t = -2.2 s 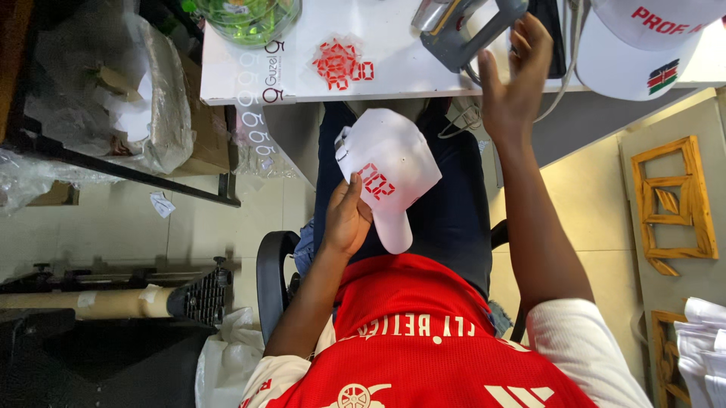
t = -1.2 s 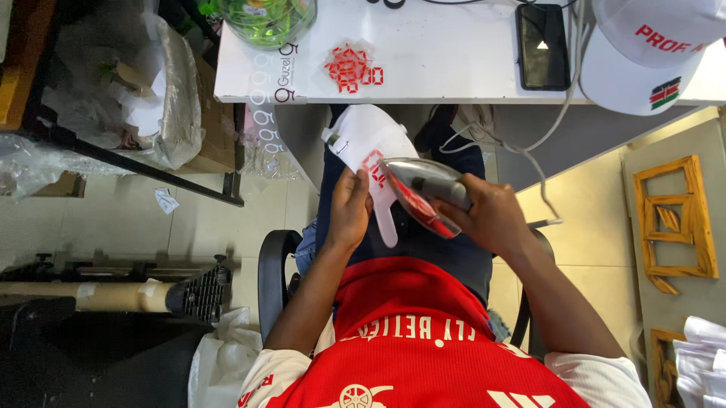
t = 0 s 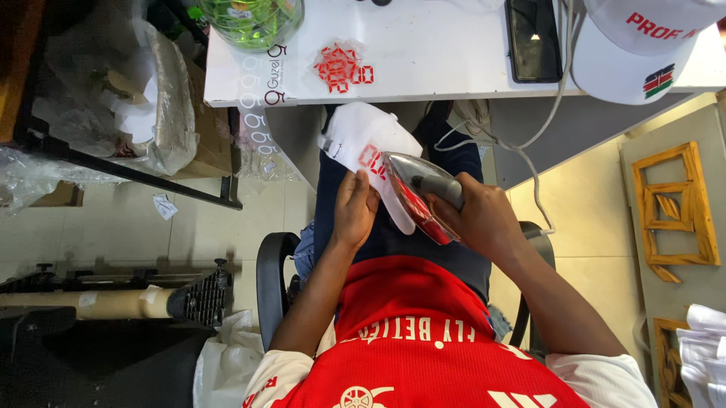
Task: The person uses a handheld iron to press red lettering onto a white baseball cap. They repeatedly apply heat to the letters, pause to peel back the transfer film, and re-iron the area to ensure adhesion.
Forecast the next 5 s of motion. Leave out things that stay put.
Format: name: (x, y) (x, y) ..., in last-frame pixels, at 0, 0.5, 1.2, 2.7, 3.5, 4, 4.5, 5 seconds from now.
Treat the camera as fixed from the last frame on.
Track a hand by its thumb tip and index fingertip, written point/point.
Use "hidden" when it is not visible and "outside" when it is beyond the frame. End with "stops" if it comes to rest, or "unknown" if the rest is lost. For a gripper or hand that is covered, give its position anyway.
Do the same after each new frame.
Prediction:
left hand: (360, 168)/(380, 154) (362, 175)/(383, 164) (361, 172)/(378, 164) (351, 172)/(377, 163) (360, 174)/(387, 172) (359, 172)/(385, 162) (357, 172)/(379, 161) (352, 167)/(377, 158)
right hand: (432, 203)/(452, 195) (430, 199)/(448, 195) (423, 199)/(444, 194) (423, 204)/(447, 197) (414, 212)/(437, 202) (425, 203)/(452, 199) (420, 202)/(445, 198) (431, 201)/(456, 197)

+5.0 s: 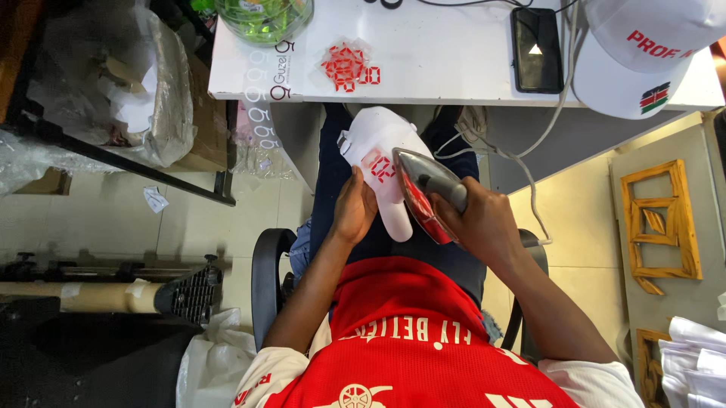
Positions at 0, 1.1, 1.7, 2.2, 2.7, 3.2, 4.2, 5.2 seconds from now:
grey and red clothes iron: (431, 190) (432, 197) (432, 198) (429, 200) (435, 203) (429, 205) (424, 203) (425, 200)
left hand: (355, 164)/(380, 156) (371, 175)/(386, 157) (370, 172)/(384, 153) (368, 170)/(383, 156) (374, 164)/(383, 181) (372, 173)/(389, 178) (377, 176)/(396, 181) (374, 176)/(389, 173)
right hand: (433, 201)/(458, 198) (434, 206)/(457, 200) (431, 206)/(454, 203) (429, 215)/(454, 206) (437, 215)/(462, 207) (427, 215)/(450, 211) (425, 214)/(447, 202) (423, 213)/(445, 204)

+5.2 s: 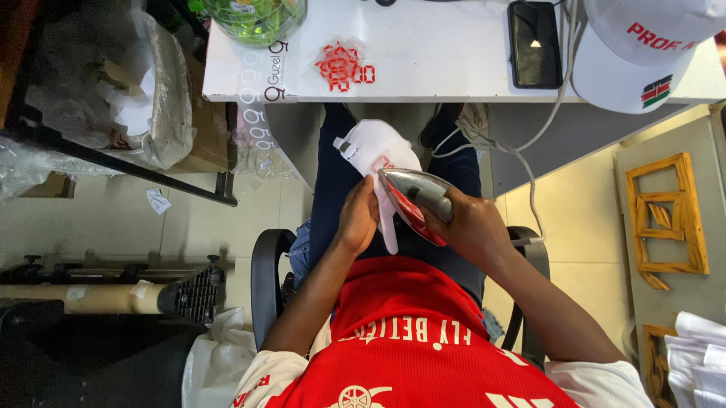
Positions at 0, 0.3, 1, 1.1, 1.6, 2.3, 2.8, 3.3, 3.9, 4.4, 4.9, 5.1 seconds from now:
white baseball cap with red 200 lettering: (377, 165) (387, 171) (398, 185) (397, 183) (397, 190) (409, 209) (409, 208) (387, 187) (380, 180) (379, 181) (375, 171) (374, 172)
grey and red clothes iron: (421, 201) (454, 164) (475, 24) (474, 24) (471, 40) stops
clear transfer film: (381, 165) (385, 174) (393, 179) (392, 178) (400, 186) (406, 195) (406, 194) (389, 176) stops
left hand: (370, 176)/(386, 173) (366, 175)/(383, 176) (374, 180)/(392, 173) (375, 180)/(393, 175) (387, 177)/(399, 195) (394, 178)/(410, 201) (390, 181)/(409, 191) (372, 172)/(390, 174) (373, 177)/(392, 175) (370, 177)/(389, 173) (386, 186)/(402, 170) (387, 191)/(397, 169)
right hand: (419, 213)/(441, 204) (465, 156)/(490, 167) (498, 19)/(503, 9) (488, 23)/(497, 20) (402, 174)/(394, 154) (413, 186)/(409, 183) (411, 181)/(404, 159) (395, 196)/(401, 185) (401, 189)/(405, 188) (405, 188)/(405, 183) (401, 181)/(407, 184) (400, 179)/(408, 182)

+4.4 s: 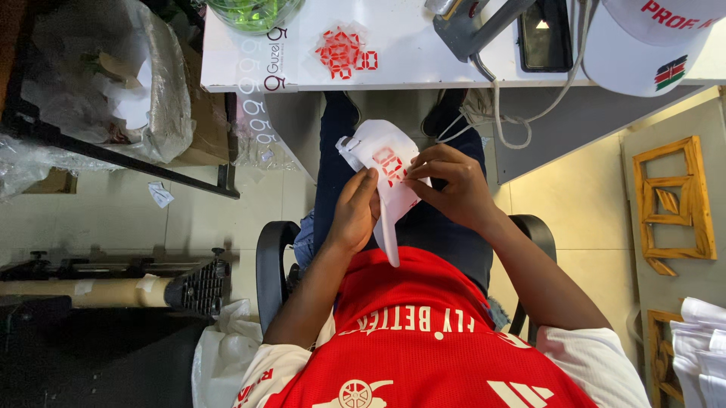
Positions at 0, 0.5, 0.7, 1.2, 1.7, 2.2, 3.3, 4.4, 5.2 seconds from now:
white baseball cap with red 200 lettering: (381, 172) (377, 162) (376, 163) (375, 158) (381, 161) (382, 168) (359, 159) (364, 158) (366, 160)
grey and red clothes iron: (475, 23) (475, 23) (475, 23) (475, 23) (475, 23) (475, 23) (416, 187) stops
clear transfer film: (389, 165) (392, 163) (391, 162) (389, 162) (382, 162) (373, 161) (356, 161) (363, 159) (366, 162)
left hand: (373, 168)/(392, 164) (389, 177)/(405, 161) (390, 182)/(400, 160) (386, 179)/(400, 158) (365, 172)/(383, 162) (357, 168)/(369, 153) (351, 163)/(371, 151) (350, 163)/(376, 157) (357, 171)/(381, 158)
right hand: (408, 179)/(409, 174) (404, 172)/(411, 175) (403, 170)/(411, 173) (405, 166)/(413, 170) (426, 149)/(434, 158) (494, 12)/outside (425, 202)/(443, 190) (419, 203)/(440, 194) (426, 203)/(445, 194)

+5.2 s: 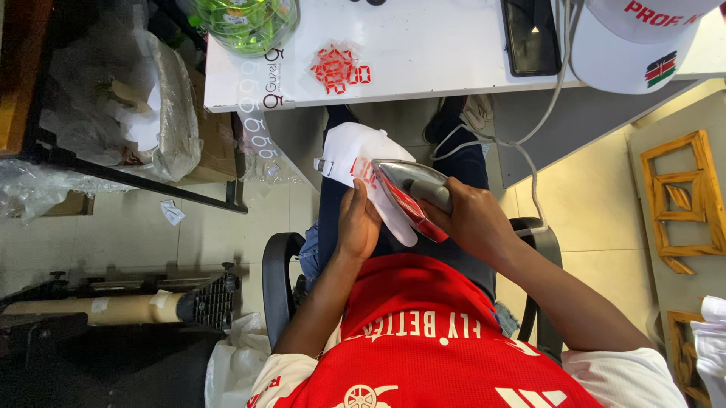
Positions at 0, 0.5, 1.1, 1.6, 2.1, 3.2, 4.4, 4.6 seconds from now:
white baseball cap with red 200 lettering: (363, 168) (366, 170) (366, 161) (370, 171) (371, 170) (370, 165) (391, 180) (394, 184)
grey and red clothes iron: (414, 195) (424, 192) (421, 194) (424, 197) (424, 198) (424, 196) (461, 16) (451, 15)
clear transfer film: (363, 170) (364, 170) (361, 167) (364, 167) (363, 170) (365, 166) (379, 171) (380, 172)
right hand: (423, 207)/(441, 197) (433, 207)/(454, 197) (429, 208)/(449, 197) (429, 210)/(449, 197) (423, 207)/(443, 194) (430, 209)/(450, 197) (478, 5)/(487, 4) (466, 19)/outside

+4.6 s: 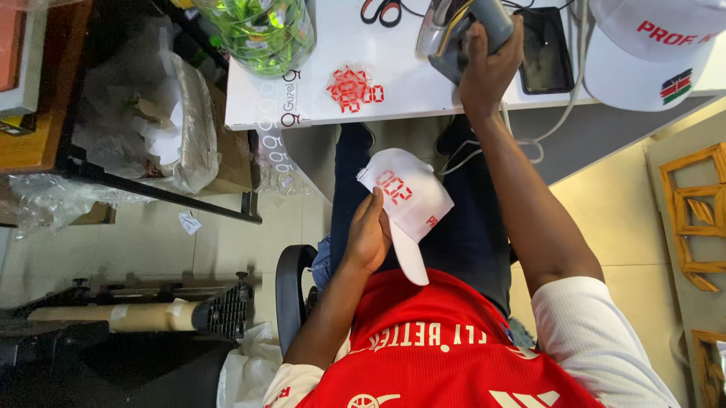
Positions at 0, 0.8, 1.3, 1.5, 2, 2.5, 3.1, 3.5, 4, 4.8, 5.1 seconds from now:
grey and red clothes iron: (463, 35) (455, 55) stops
clear transfer film: (392, 187) (402, 187) (409, 192) (409, 192) (408, 192) (411, 192) (415, 187) (443, 178) (439, 197) (406, 201) (406, 198)
left hand: (377, 191)/(396, 181) (386, 188)/(409, 186) (391, 195)/(412, 191) (392, 196)/(414, 191) (393, 196)/(414, 189) (392, 197)/(413, 189) (392, 197)/(410, 189) (390, 199)/(409, 192) (375, 195)/(395, 187) (402, 196)/(416, 205) (405, 198)/(418, 208)
right hand: (477, 39)/(520, 10) (412, 204)/(420, 190) (425, 208)/(428, 209) (427, 204)/(429, 204) (429, 202)/(430, 199) (430, 193)/(436, 194) (438, 183)/(445, 193) (454, 170)/(451, 177) (440, 194)/(445, 207) (416, 226)/(413, 225) (406, 215)/(403, 200)

